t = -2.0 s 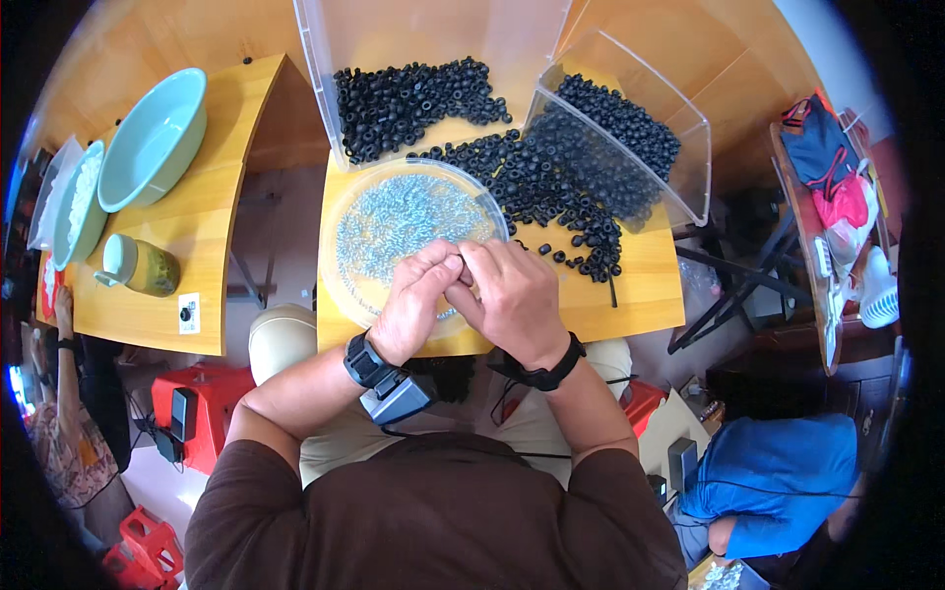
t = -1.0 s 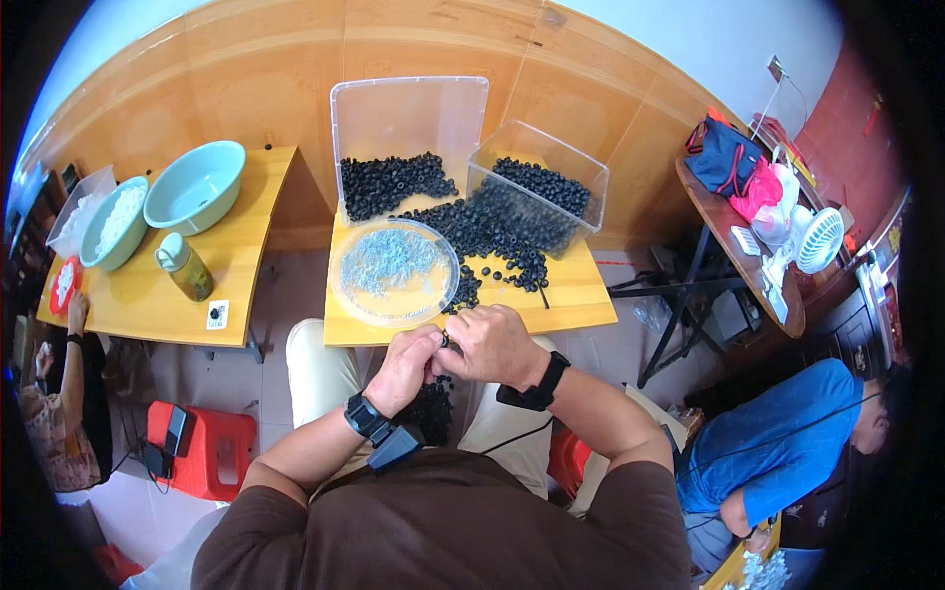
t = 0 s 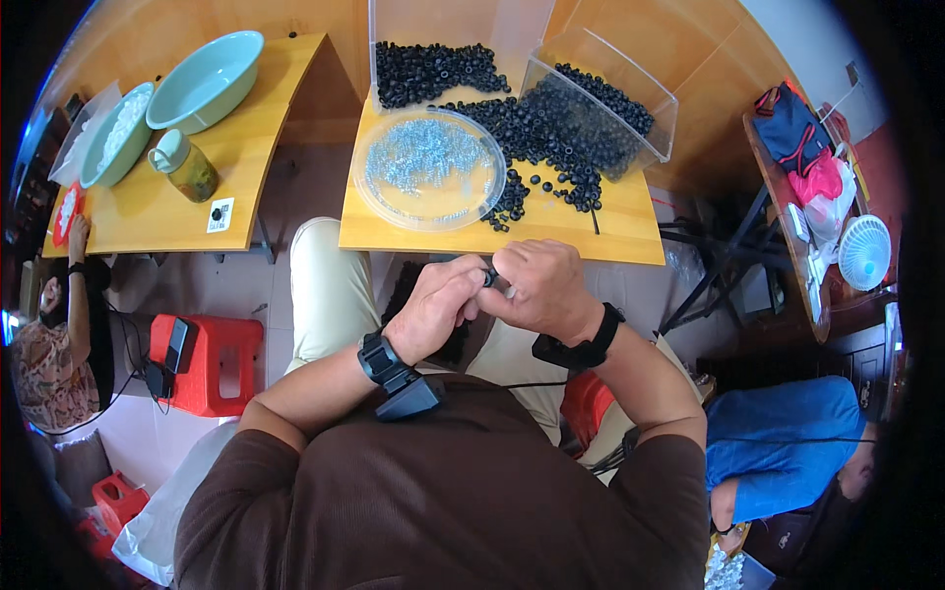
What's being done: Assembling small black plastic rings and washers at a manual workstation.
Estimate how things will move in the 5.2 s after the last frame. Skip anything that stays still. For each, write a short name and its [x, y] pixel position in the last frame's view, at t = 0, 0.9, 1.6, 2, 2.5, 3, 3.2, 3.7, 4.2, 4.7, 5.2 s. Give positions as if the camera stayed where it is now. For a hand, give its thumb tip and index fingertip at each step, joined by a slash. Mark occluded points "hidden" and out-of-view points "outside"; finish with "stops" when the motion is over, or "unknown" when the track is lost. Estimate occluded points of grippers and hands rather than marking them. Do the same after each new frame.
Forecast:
black plastic ring: [489, 276] [482, 264] [482, 261] [503, 228] hidden hidden hidden hidden hidden hidden hidden
black plastic ring: hidden hidden hidden hidden hidden [552, 191] [554, 190] [462, 250] [430, 229] [412, 223] [418, 225]
left hand: [478, 273]/[487, 296] [468, 268]/[485, 279] [471, 261]/[486, 277] [467, 262]/[483, 282] [454, 257]/[471, 268] [453, 257]/[470, 269] [454, 257]/[469, 267] [453, 249]/[472, 250] [423, 230]/[435, 236] [405, 225]/[416, 227] [410, 226]/[420, 230]
right hand: [482, 289]/[511, 280] [479, 274]/[502, 272] [484, 268]/[489, 250] [506, 241]/[510, 226] [579, 147]/[580, 143] [550, 198]/[550, 187] [550, 197]/[552, 182] [460, 258]/[457, 237] [454, 219]/[449, 206] [451, 180]/[451, 181] [452, 179]/[450, 177]

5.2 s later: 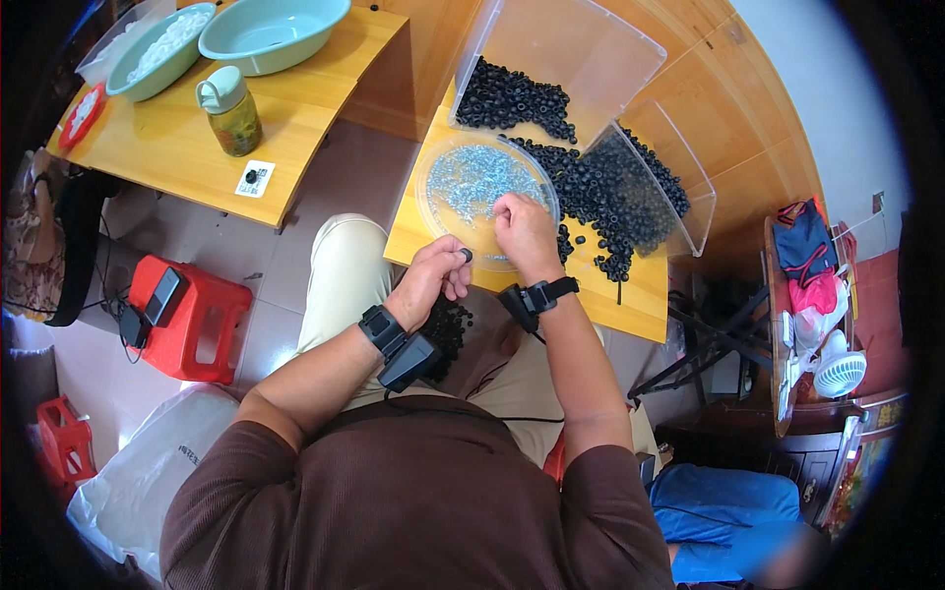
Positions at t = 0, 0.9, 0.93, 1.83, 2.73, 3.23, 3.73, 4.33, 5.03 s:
black plastic ring: [467, 255] [489, 279] [490, 280] [480, 273] [487, 284] [496, 301] stops
left hand: [459, 255]/[467, 261] [486, 277]/[491, 285] [487, 279]/[491, 285] [475, 269]/[481, 278] [484, 283]/[489, 288] [493, 302]/[498, 304] [489, 296]/[495, 301] [487, 296]/[492, 303] [485, 288]/[497, 296]
right hand: [504, 215]/[503, 212] [501, 274]/[497, 263] [501, 274]/[498, 264] [504, 291]/[502, 272] [576, 257]/[575, 255] [518, 289]/[509, 277] [518, 293]/[515, 279] [509, 302]/[504, 288] [493, 302]/[505, 283]

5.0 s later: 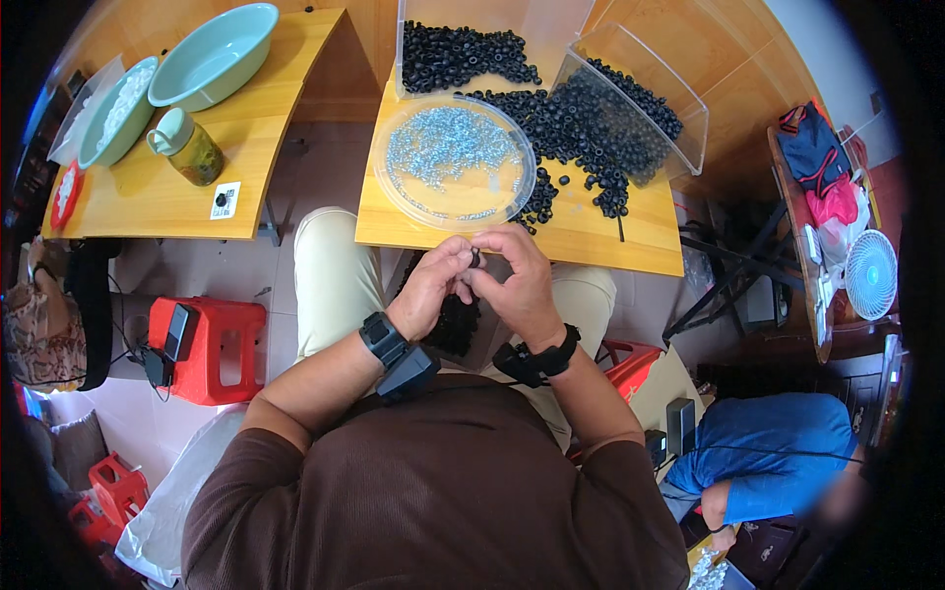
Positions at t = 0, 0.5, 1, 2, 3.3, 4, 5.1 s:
left hand: [465, 251]/[481, 258] [467, 248]/[486, 263] [472, 263]/[487, 287] [476, 264]/[493, 272] [473, 259]/[495, 270] [477, 263]/[496, 277] [476, 260]/[496, 279]

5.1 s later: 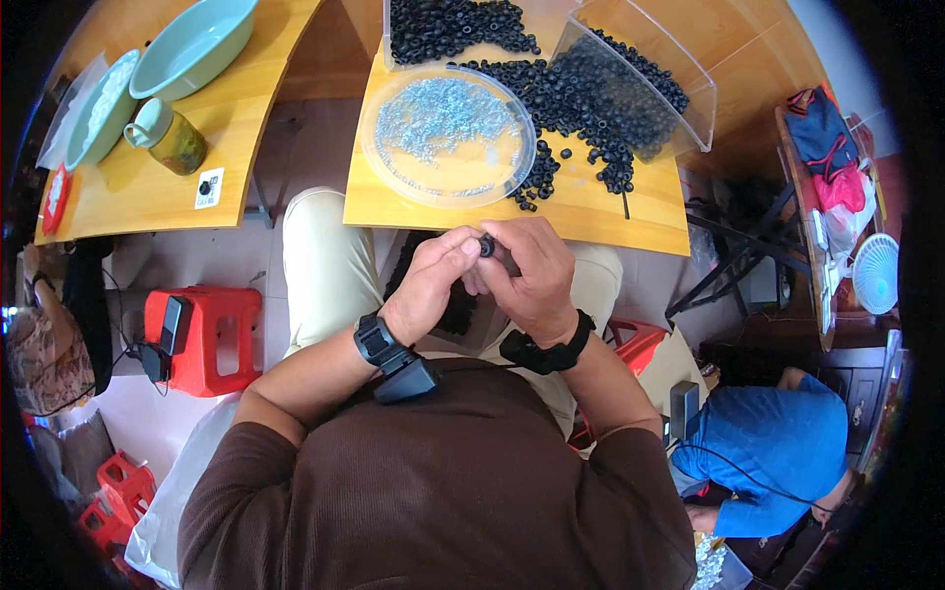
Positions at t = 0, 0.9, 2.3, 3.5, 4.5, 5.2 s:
left hand: [472, 241]/[495, 260] [469, 242]/[487, 264] [349, 157]/[345, 140] [408, 152]/[370, 133] [395, 145]/[355, 133] [387, 162]/[351, 137]
right hand: [483, 259]/[490, 231] [476, 256]/[479, 232] [685, 170]/[708, 165] [644, 187]/[651, 190] [638, 178]/[644, 186] [646, 192]/[650, 191]

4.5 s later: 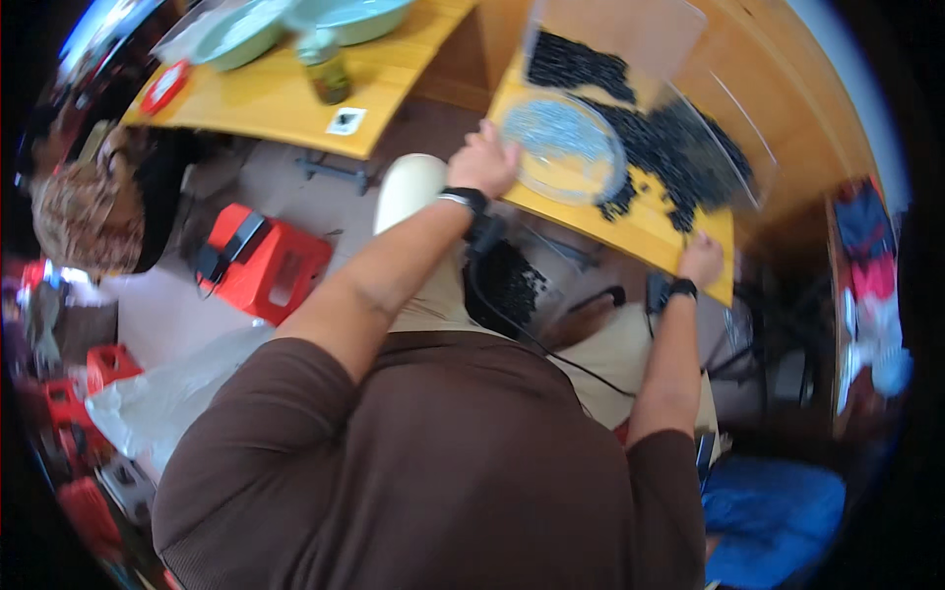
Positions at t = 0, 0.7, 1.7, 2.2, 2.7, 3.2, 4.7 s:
black plastic ring: hidden hidden [657, 211] [603, 216] [565, 220] [506, 182] [490, 158]
left hand: [514, 146]/[483, 128] [505, 157]/[479, 129] [517, 126]/[514, 103] [597, 213]/[604, 218] [557, 217]/[562, 225] [502, 178]/[510, 189] [486, 149]/[490, 157]
right hand: [701, 233]/[704, 243] [705, 245]/[709, 246] [652, 219]/[662, 207] [600, 217]/[610, 198] [567, 221]/[576, 210] [594, 163]/[594, 168] unknown

